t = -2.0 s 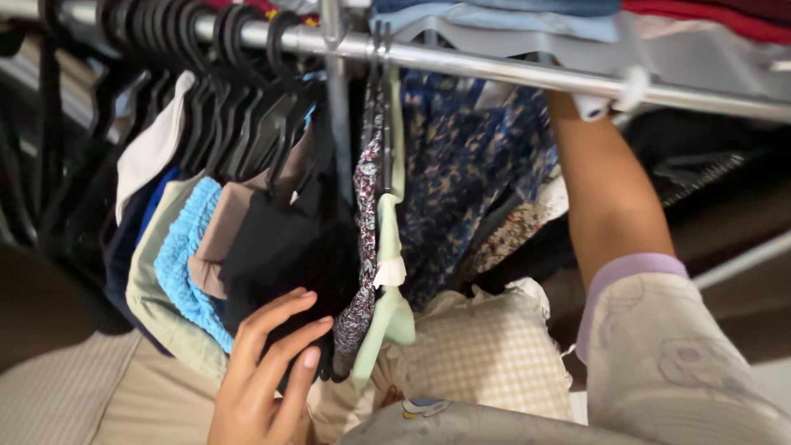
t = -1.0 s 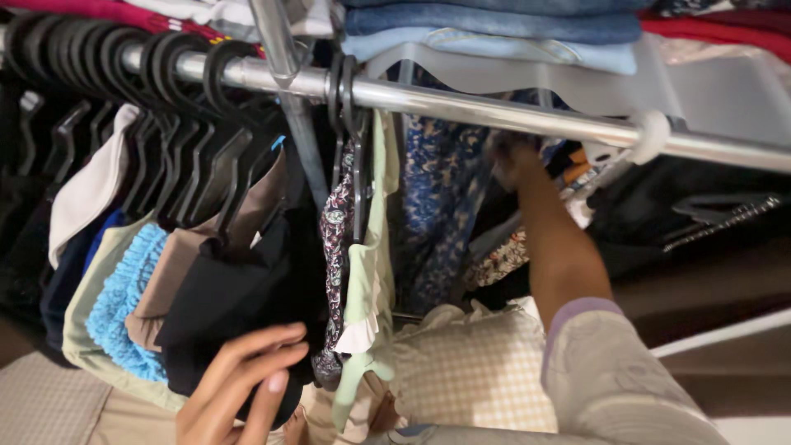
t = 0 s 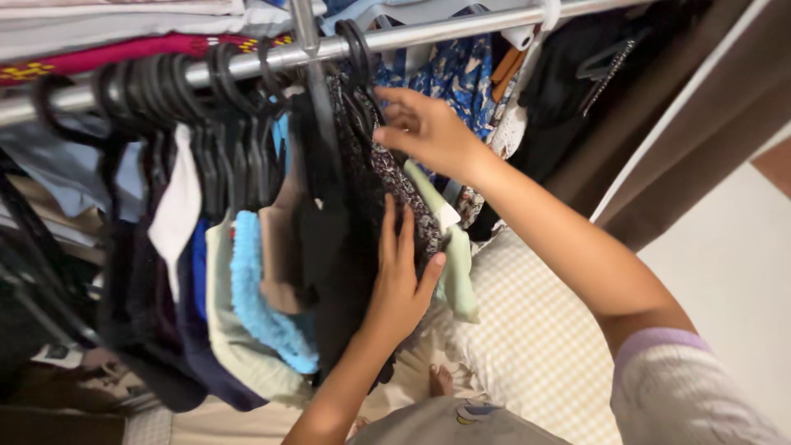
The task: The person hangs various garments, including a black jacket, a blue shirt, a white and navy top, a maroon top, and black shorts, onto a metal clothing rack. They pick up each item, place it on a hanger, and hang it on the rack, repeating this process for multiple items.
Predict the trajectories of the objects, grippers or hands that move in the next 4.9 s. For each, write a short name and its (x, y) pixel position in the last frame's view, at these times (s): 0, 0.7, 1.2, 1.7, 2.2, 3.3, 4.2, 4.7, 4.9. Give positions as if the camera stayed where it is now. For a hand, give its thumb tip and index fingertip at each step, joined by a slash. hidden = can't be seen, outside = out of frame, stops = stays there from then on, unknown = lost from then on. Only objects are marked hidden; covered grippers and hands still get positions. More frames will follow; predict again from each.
mint green blouse with white collar trim: (447, 235) (461, 231) (446, 134) (412, 141) (397, 130) (358, 42) (358, 42) hidden hidden
purple speckled floral top: (395, 192) (395, 192) (395, 192) (395, 192) (395, 192) (411, 209) (415, 131) (393, 141) (395, 139)
left hand: (440, 256)/(406, 205) (401, 326)/(406, 291) (412, 327)/(419, 299) (433, 282)/(435, 256) (418, 278)/(407, 247) (418, 301)/(424, 269) (447, 263)/(450, 237) (450, 261)/(447, 239) (443, 261)/(442, 238)
right hand: (378, 136)/(375, 93) (454, 120)/(444, 111) (485, 32)/(477, 30) (427, 6)/(424, 1) outside (410, 117)/(408, 96) (443, 9)/outside outside outside

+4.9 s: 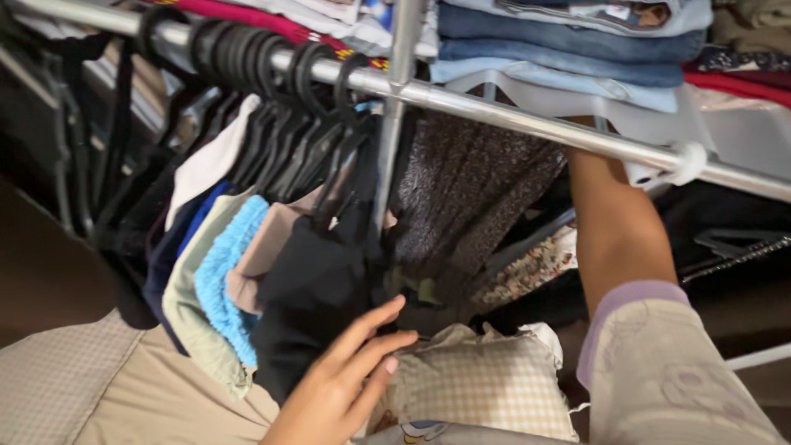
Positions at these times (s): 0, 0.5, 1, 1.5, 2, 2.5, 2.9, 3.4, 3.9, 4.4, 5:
purple speckled floral top: (463, 192) (449, 161) (449, 161) (449, 161) (449, 161) hidden hidden hidden hidden hidden hidden
black top with ties: (315, 290) (315, 290) (323, 332) (408, 312) (479, 233) (480, 196) (480, 189) (429, 171) stops
tan buttoned top: (262, 253) (262, 253) (262, 253) (262, 253) (262, 253) (262, 253) (262, 253) (262, 253) (299, 281) (387, 360) (506, 260)
left hand: (392, 361)/(407, 338) (282, 302)/(287, 271) (281, 398)/(294, 331) (285, 418)/(316, 393) (338, 391)/(362, 376) (393, 343)/(413, 326) (360, 348)/(377, 327) (285, 265)/(284, 222) (296, 321)/(308, 242) (305, 397)/(343, 367) (380, 385)/(408, 364)
right hand: (557, 65)/(564, 56) (411, 178)/(404, 167) (342, 191)/(351, 160) (505, 233)/(503, 224) (608, 151)/(613, 141) (596, 69)/(601, 65) (573, 63)/(584, 60) (471, 193)/(472, 200) (344, 163)/(351, 142) (486, 283)/(480, 266) (650, 172)/(650, 157)

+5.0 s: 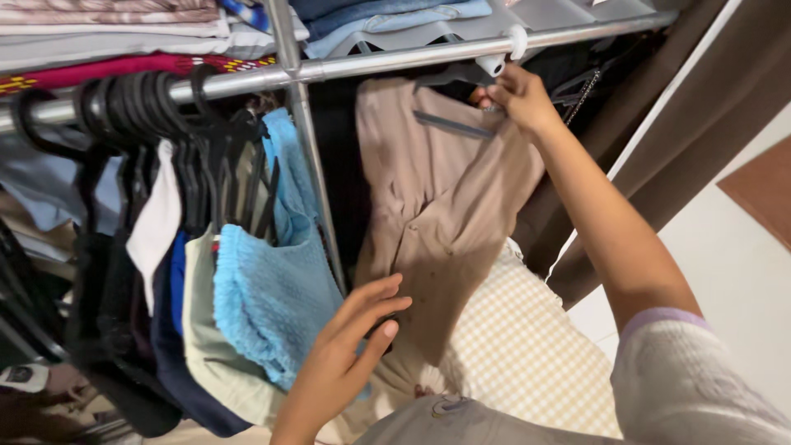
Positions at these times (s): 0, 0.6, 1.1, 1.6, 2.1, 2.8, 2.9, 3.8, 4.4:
tan buttoned top: (433, 204) (396, 148) (400, 156) (354, 149) stops
light blue textured top: (274, 284) (274, 284) (274, 284) (307, 266) (360, 336) (450, 226) (451, 214) (390, 149) (402, 106)
left hand: (394, 328)/(405, 304) (418, 278)/(419, 261) (323, 293)/(315, 267) (316, 300)/(271, 260) (316, 365)/(307, 321) (380, 322)/(388, 296) (388, 311)/(395, 286) (324, 303)/(317, 279) (319, 281)/(275, 246)
right hand: (490, 88)/(484, 78) (434, 28)/(437, 17) (410, 66)/(417, 54) (274, 184)/(261, 183) (342, 244)/(333, 241) (499, 99)/(491, 95) (498, 83)/(490, 80) (415, 22)/(429, 18) (316, 191)/(292, 173)

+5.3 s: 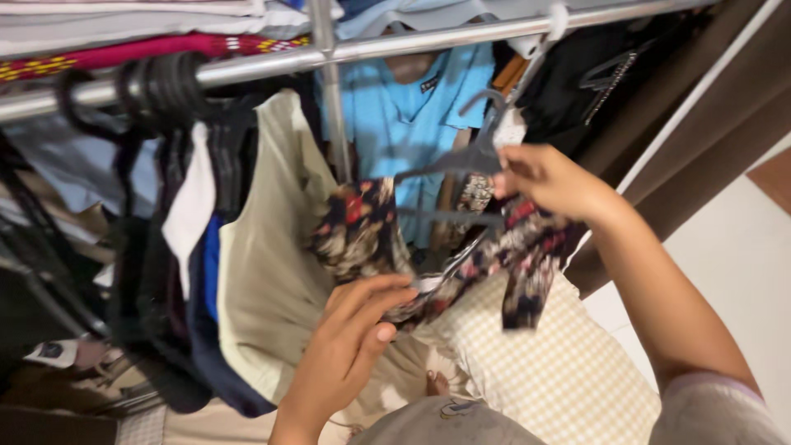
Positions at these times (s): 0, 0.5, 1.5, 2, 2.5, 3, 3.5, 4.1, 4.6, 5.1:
dark rose-print top: (439, 266) (451, 189) (409, 154) (409, 154) (409, 154) (409, 154) hidden hidden hidden hidden
pale sage wrap top: (274, 260) (274, 260) (274, 260) (320, 257) (389, 341) (443, 231) (445, 163) (418, 144) (408, 161) (424, 144)
left hand: (393, 322)/(407, 294) (427, 303)/(435, 274) (303, 293)/(267, 264) (338, 300)/(295, 253) (365, 356)/(362, 300) (425, 325)/(430, 292) (435, 289)/(434, 263) (431, 279)/(428, 257) (438, 275)/(432, 253) (391, 220)/(373, 209)
right hand: (499, 185)/(486, 172) (499, 71)/(498, 68) (432, 90)/(434, 75) (283, 176)/(274, 157) (417, 240)/(412, 232) (504, 103)/(498, 98) (469, 36)/(467, 36) (454, 46)/(457, 45) (444, 119)/(434, 128) (446, 151)/(446, 157)

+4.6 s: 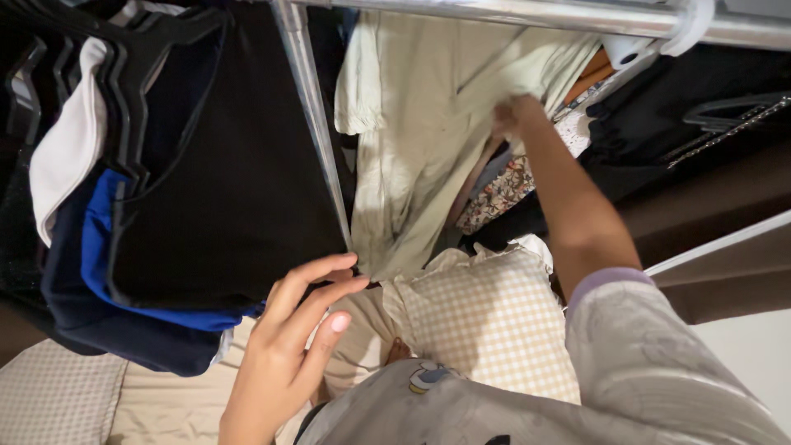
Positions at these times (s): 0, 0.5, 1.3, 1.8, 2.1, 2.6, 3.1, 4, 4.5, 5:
pale sage wrap top: (426, 136) (440, 129) (459, 91) (430, 117) stops
black short-sleeved top: (229, 198) (229, 198) (229, 198) (229, 198) (229, 198) (191, 278) (351, 333) (475, 143) (470, 123) (481, 31)
left hand: (347, 312)/(358, 282) (393, 190)/(382, 168) (360, 71)/(369, 71) (411, 255)/(413, 256) (384, 333)/(395, 323) (266, 407)/(305, 377) outside/(292, 444) (403, 379)/(437, 353) (413, 361)/(440, 335) (176, 245)/(169, 210)
right hand: (507, 91)/(492, 97) (496, 129)/(494, 135) (539, 71)/(523, 65) (449, 235)/(450, 235) (292, 164)/(281, 135) (175, 131)/(212, 114) (449, 220)/(441, 226) outside outside (470, 187)/(455, 188)

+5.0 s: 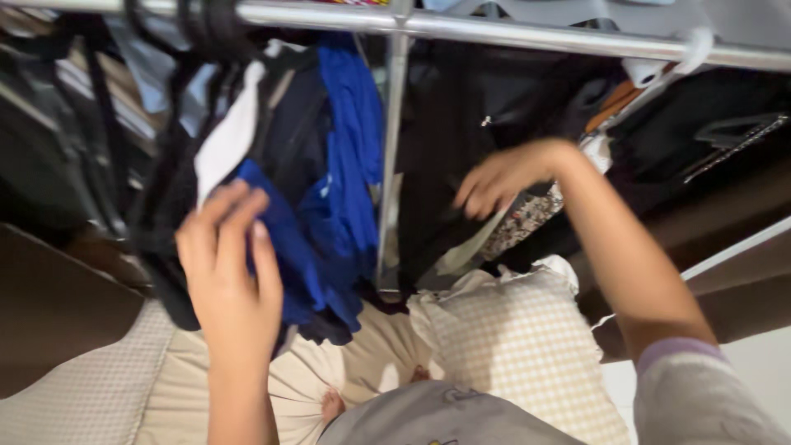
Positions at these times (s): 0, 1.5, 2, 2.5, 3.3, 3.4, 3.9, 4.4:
royal blue top: (315, 216) (463, 242) (459, 171) (448, 144) (448, 132) stops
navy top with white collar: (235, 155) (235, 155) (235, 155) (235, 155) (263, 187) (269, 178) (266, 236) (370, 343)
left hand: (264, 227)/(263, 198) (423, 192)/(421, 188) (385, 108)/(362, 97) (429, 215)/(430, 205) (236, 216)/(213, 168) (259, 230)/(239, 176) (273, 252)/(260, 196) (368, 226)/(370, 177)
right hand: (485, 199)/(470, 202) (573, 142)/(569, 145) (560, 44)/(556, 38) (532, 29)/(535, 20) (284, 90)/(309, 89) (266, 88)/(300, 82) (275, 91)/(284, 41) (471, 248)/(462, 211)

